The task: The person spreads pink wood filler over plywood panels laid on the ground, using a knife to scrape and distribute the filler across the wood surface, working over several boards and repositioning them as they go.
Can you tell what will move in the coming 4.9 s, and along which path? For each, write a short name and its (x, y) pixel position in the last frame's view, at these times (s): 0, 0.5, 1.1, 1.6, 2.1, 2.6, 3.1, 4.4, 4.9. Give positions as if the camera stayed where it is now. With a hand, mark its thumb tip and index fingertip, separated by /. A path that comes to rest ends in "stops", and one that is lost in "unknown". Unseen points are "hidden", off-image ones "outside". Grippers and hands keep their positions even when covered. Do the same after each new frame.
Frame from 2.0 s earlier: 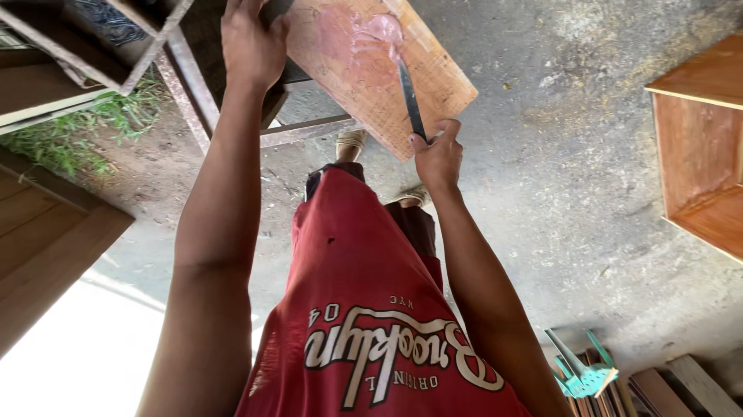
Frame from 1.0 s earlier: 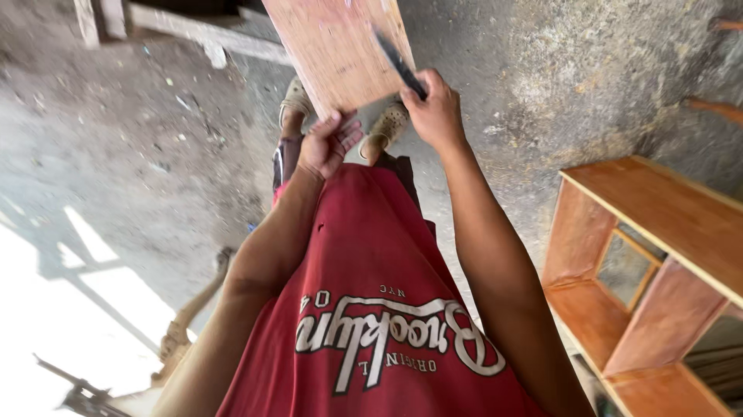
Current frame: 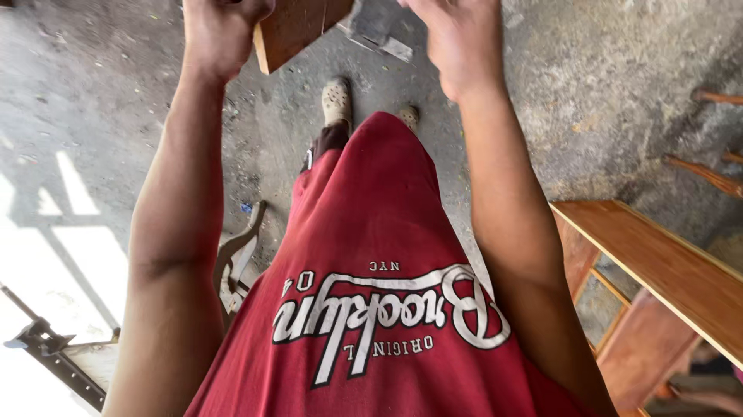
small wooden board with pink filler: (304, 21) (261, 8) (294, 71) (242, 259) (239, 350) (272, 333) (258, 376) outside outside
knife with dark handle: (477, 53) (497, 86) (406, 12) (350, 87) (233, 310) (212, 361) (274, 385) (251, 407) outside
left hand: (269, 2)/outside (189, 20)/(190, 1) (290, 150)/(290, 127) (201, 350)/(184, 345) (224, 372)/(209, 375) (272, 309)/(216, 338) (272, 360)/(271, 349) outside outside

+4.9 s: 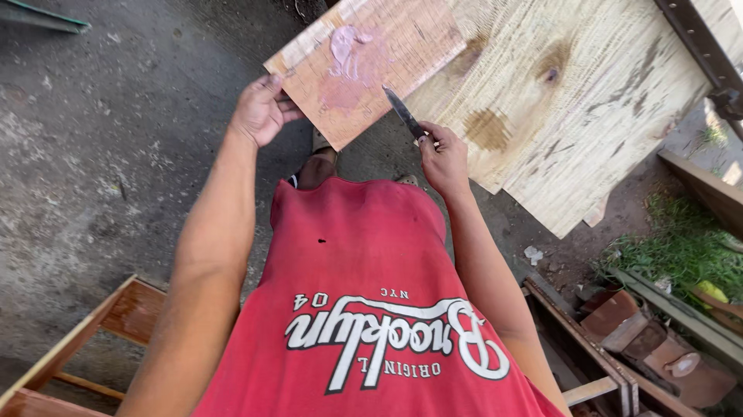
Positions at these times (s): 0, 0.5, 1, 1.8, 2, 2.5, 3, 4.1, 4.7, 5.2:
small wooden board with pink filler: (365, 64) (373, 64) (372, 53) (373, 32) (379, 23) (394, 8) (373, 14) (358, 20) (354, 26) (362, 30)
knife with dark handle: (405, 115) (374, 108) (406, 73) (459, 124) (447, 130) (431, 117) (398, 85) (380, 112) (386, 109) (418, 104)
left hand: (288, 60)/(306, 61) (306, 85)/(306, 71) (309, 89)/(290, 55) (305, 40)/outside (309, 29)/outside (324, 1)/outside outside outside outside (296, 22)/outside
right hand: (425, 139)/(422, 124) (398, 131)/(398, 107) (411, 104)/(411, 85) (453, 128)/(455, 119) (437, 151)/(441, 138) (433, 120)/(417, 117) (396, 93)/(380, 92) (383, 130)/(372, 131) (395, 147)/(395, 130) (427, 134)/(428, 121)

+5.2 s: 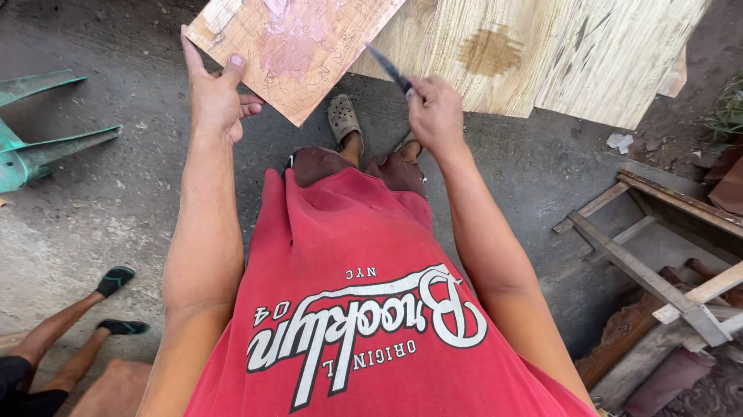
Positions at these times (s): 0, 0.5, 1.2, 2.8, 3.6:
small wooden board with pink filler: (298, 29) (317, 20) (340, 10) (325, 32) (319, 12)
knife with dark handle: (390, 70) (372, 71) (469, 89) (528, 168) (545, 158)
left hand: (238, 55)/(177, 27) (254, 58)/(196, 30) (257, 99)/(249, 54) (254, 20)/(253, 15) (285, 58)/(269, 26)
right hand: (412, 95)/(408, 81) (395, 91)/(387, 75) (458, 127)/(463, 118) (523, 190)/(530, 183) (535, 180)/(539, 176)

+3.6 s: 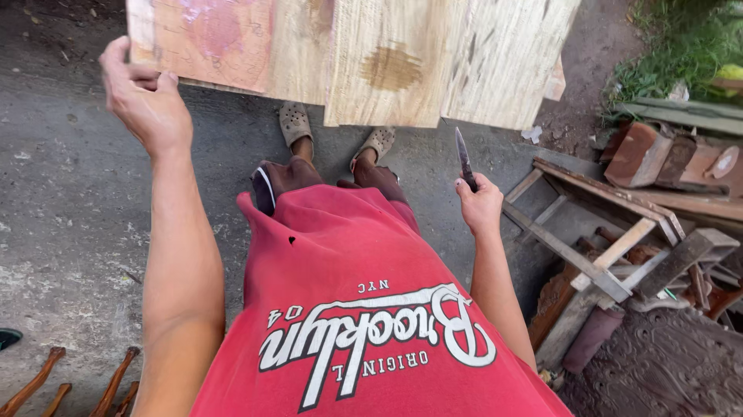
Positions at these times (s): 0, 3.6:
small wooden board with pink filler: (207, 25) (226, 70)
left hand: (177, 76)/(149, 41) (413, 60)/outside

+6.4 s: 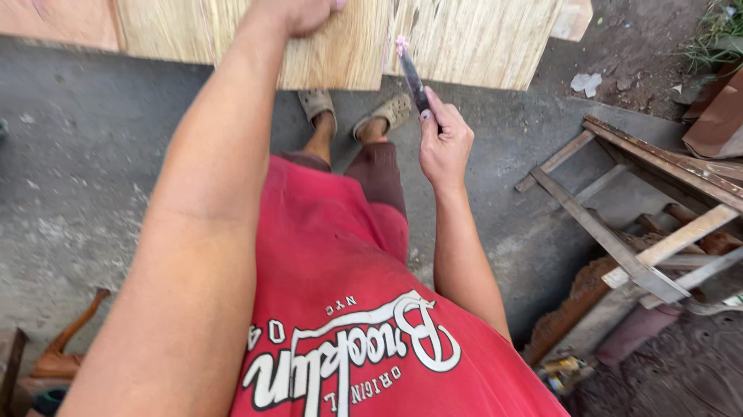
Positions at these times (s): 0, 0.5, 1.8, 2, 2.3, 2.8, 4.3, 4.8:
knife with dark handle: (412, 76) (415, 34) outside outside (468, 47) (338, 50) outside outside
right hand: (428, 112)/(428, 84) (430, 76)/(429, 48) outside outside (471, 80)/(474, 67) (363, 72)/(359, 53) (342, 26)/(308, 3) outside

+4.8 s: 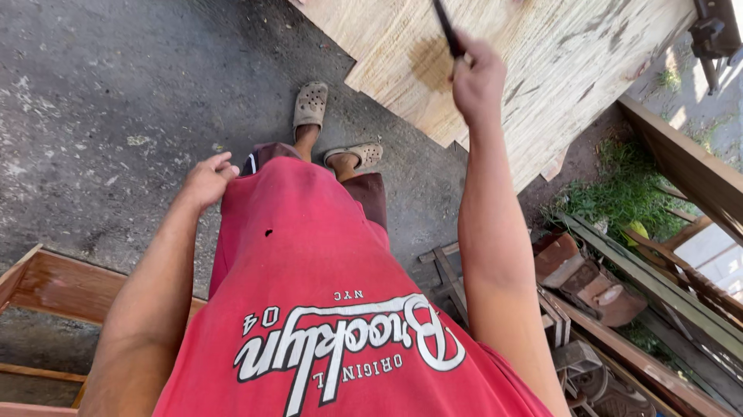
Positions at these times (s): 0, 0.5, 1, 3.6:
knife with dark handle: (447, 28) (464, 14) (487, 52) (488, 132)
left hand: (240, 166)/(230, 148) (229, 178)/(218, 163) (237, 165)/(227, 149) (428, 116)/(434, 75)
right hand: (460, 58)/(452, 27) (472, 44)/(469, 17) (490, 91)/(490, 63) (486, 172)/(488, 151)

